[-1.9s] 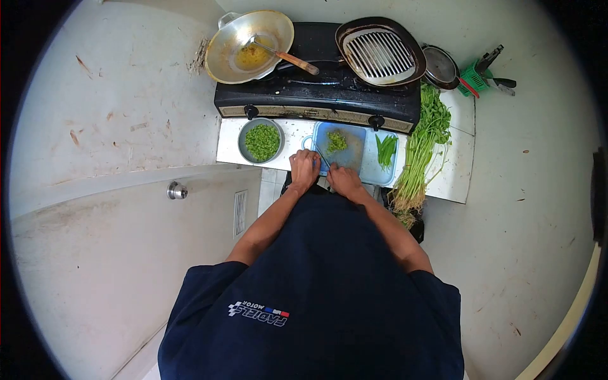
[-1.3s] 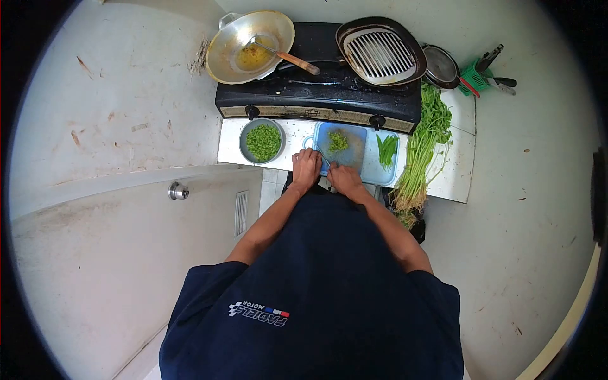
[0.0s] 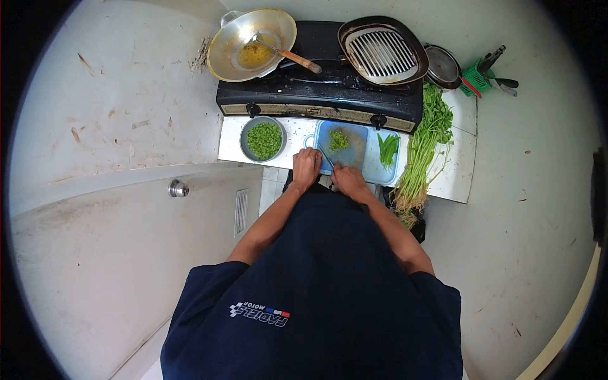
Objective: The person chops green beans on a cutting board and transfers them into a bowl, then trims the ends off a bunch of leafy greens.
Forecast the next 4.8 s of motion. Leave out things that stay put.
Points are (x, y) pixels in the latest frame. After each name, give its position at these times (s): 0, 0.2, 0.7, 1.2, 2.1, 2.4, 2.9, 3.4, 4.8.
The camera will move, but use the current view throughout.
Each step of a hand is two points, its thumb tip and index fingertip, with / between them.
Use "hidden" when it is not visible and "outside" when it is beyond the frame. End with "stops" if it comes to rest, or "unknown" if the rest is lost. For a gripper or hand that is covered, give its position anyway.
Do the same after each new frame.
left hand: (320, 158)/(320, 155) (319, 158)/(319, 156) (319, 158)/(320, 157) (318, 163)/(320, 160) (316, 171)/(321, 159) (317, 171)/(322, 158) (312, 169)/(319, 159) (323, 160)/(342, 148) (309, 147)/(325, 136)

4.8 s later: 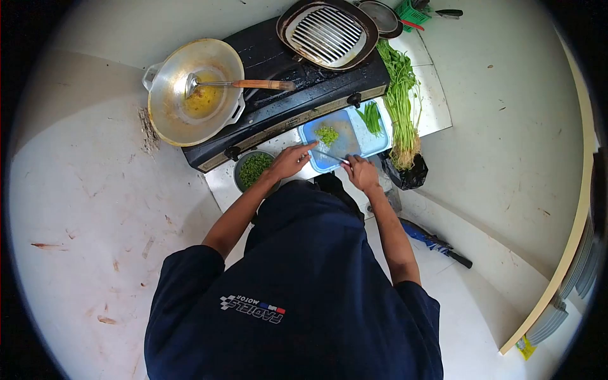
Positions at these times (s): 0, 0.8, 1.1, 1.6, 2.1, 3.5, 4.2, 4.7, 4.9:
kitchen knife with red handle: (335, 158) (340, 158) (341, 155) (343, 157) (344, 158) (381, 159) (408, 160) stops
left hand: (309, 158)/(318, 140) (314, 157)/(321, 136) (319, 157)/(325, 136) (319, 155)/(329, 135) (327, 164)/(335, 136) (359, 143)/(364, 130) (380, 128)/(383, 126) (377, 136)/(382, 134) (378, 134)/(382, 132)
right hand: (343, 165)/(349, 160) (349, 172)/(355, 168) (347, 172)/(353, 166) (352, 174)/(357, 167) (349, 170)/(350, 170) (384, 170)/(383, 172) (409, 171)/(407, 172) stops

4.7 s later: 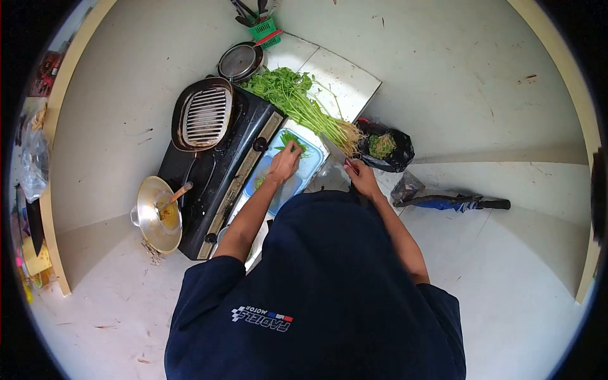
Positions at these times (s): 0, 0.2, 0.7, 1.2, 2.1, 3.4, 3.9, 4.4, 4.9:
kitchen knife with red handle: (340, 156) (340, 154) (335, 152) (325, 126) (266, 182) (286, 184) (270, 183) (271, 195) (275, 198)
whole green bean: (295, 148) (295, 146) (281, 147) (280, 156) (282, 206) (259, 220) (258, 222) (259, 210) (260, 205)
left hand: (298, 158)/(301, 154) (298, 156)/(300, 151) (290, 146)/(288, 144) (288, 150)/(284, 145) (285, 202)/(283, 198) (259, 218)/(259, 215) (260, 219)/(260, 217) (262, 210)/(260, 205) (262, 209)/(262, 204)
right hand: (345, 167)/(350, 167) (346, 166)/(351, 168) (343, 164)/(346, 164) (331, 143)/(338, 148) (282, 194)/(284, 192) (296, 179)/(293, 172) (278, 174)/(275, 170) (281, 193)/(280, 187) (284, 199)/(287, 192)

